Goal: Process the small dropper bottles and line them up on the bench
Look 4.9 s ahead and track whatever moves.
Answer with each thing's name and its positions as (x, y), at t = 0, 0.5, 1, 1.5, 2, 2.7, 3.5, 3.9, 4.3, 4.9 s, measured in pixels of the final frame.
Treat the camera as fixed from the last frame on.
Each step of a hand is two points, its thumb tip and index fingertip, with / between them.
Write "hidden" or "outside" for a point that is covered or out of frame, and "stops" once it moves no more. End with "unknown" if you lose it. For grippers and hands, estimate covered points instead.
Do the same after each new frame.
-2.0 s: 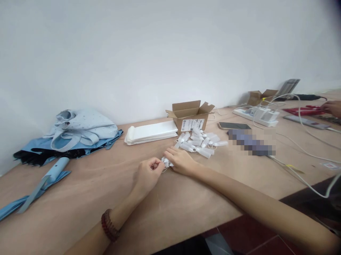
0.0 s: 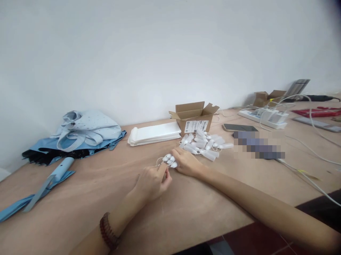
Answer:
handful of small white bottle caps: hidden hidden hidden hidden hidden hidden (148, 157) (152, 164) stops
bunch of short white strings: (160, 161) (166, 167) (164, 167) (165, 168) (164, 167) (164, 170) (163, 166) (163, 170) (164, 173) (164, 170)
left hand: (166, 174)/(166, 175) (164, 164)/(167, 159) (163, 162)/(164, 162) (163, 160)/(161, 170) (164, 163)/(164, 164) (165, 162)/(160, 174) (152, 153)/(153, 156) (165, 163)/(166, 162) (165, 166)/(167, 165) (162, 163)/(162, 165)
right hand: (176, 161)/(172, 157) (173, 166)/(169, 159) (171, 167)/(167, 160) (171, 168)/(168, 161) (170, 168)/(168, 160) (169, 169)/(168, 162) (172, 166)/(169, 158) (169, 171)/(165, 161) (170, 172)/(164, 159) (168, 173)/(166, 162)

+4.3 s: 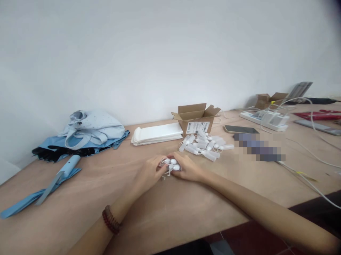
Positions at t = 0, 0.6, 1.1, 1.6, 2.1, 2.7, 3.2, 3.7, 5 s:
bunch of short white strings: (167, 173) (167, 170) (170, 169) (166, 173) (166, 171) (165, 165) (167, 171) (168, 170) (163, 163)
left hand: (167, 166)/(169, 165) (165, 163)/(164, 166) (164, 162)/(163, 165) (165, 159)/(163, 170) (166, 160)/(164, 168) (158, 156)/(161, 161) (167, 167)/(169, 162) (166, 169)/(168, 165) (168, 167)/(166, 171)
right hand: (172, 172)/(167, 160) (170, 173)/(168, 162) (173, 170)/(171, 162) (176, 169)/(172, 164) (176, 167)/(172, 164) (178, 164)/(174, 159) (173, 169)/(171, 162) stops

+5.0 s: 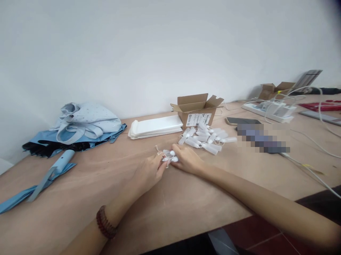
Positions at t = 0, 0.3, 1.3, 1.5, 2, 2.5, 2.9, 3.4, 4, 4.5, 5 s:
bunch of short white strings: (162, 156) (162, 156) (160, 159) (163, 158) (167, 163) (164, 163) (164, 167) (163, 165) (162, 163) (160, 150) (157, 154)
left hand: (167, 160)/(165, 164) (169, 160)/(166, 163) (155, 145)/(155, 151) (170, 156)/(169, 157) (168, 156)/(168, 155) (168, 154)/(166, 163) (169, 156)/(166, 160) (169, 155)/(165, 158) (163, 150)/(161, 161) (170, 159)/(169, 171) (174, 166)/(171, 164)

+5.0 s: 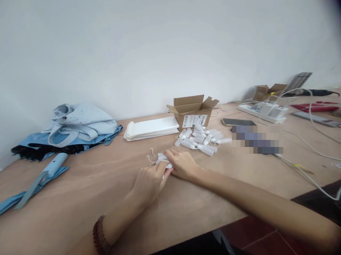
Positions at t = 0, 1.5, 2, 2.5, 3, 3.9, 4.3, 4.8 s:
handful of small white bottle caps: hidden (159, 173) (156, 173) (159, 172) (154, 168) (157, 176) (156, 176) (153, 172)
left hand: (169, 169)/(167, 166) (169, 168)/(166, 167) (166, 164)/(166, 175) (170, 165)/(167, 176) (169, 162)/(165, 172) (169, 161)/(167, 172) (168, 160)/(168, 172) (170, 161)/(165, 169)
right hand: (169, 165)/(167, 159) (170, 162)/(168, 155) (171, 163)/(169, 155) (169, 164)/(169, 156) (170, 163)/(169, 155) stops

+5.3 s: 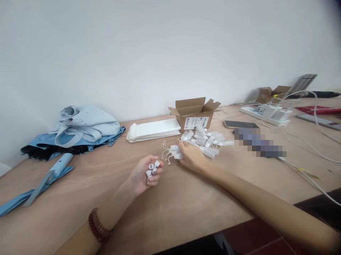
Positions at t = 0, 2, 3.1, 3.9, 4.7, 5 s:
bunch of small translucent dropper bottles: (176, 152) (179, 149) (182, 147) (191, 134) (196, 129) (195, 129)
handful of small white bottle caps: (152, 169) (143, 142) stops
bunch of short white strings: (166, 154) (168, 156) hidden (163, 142) stops
left hand: (158, 159)/(161, 165) (178, 189)/(179, 171) unknown
right hand: (183, 154)/(180, 149) (182, 152)/(176, 147) (181, 153)/(176, 149) (193, 140)/(187, 134) (195, 134)/(193, 128) (194, 135)/(192, 128)

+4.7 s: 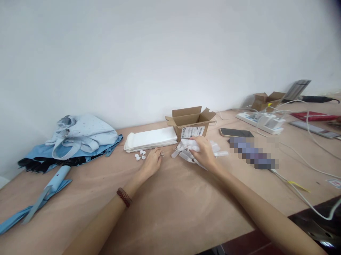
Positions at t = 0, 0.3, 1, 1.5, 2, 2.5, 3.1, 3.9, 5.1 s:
bunch of small translucent dropper bottles: (191, 145) (190, 145) (190, 146) (174, 163) (183, 166) (185, 165) (185, 165) (185, 165) hidden
bunch of white-capped dropper bottles: hidden hidden hidden hidden (214, 148) (212, 151) (222, 146) (227, 165) (170, 160)
left hand: (160, 157)/(164, 151) (147, 155)/(147, 149) (142, 155)/(137, 147) (156, 162)/(156, 156) (187, 176)/(179, 157) (184, 173)/(176, 158) (182, 172)/(176, 159) (184, 169)/(177, 153) (158, 165)/(164, 161)
right hand: (191, 147)/(189, 141) (190, 147)/(188, 140) (189, 146)/(189, 141) (177, 167)/(175, 160) (194, 167)/(188, 142) (218, 154)/(203, 142) (225, 148)/(219, 145) (230, 171)/(229, 167) (166, 171)/(165, 163)

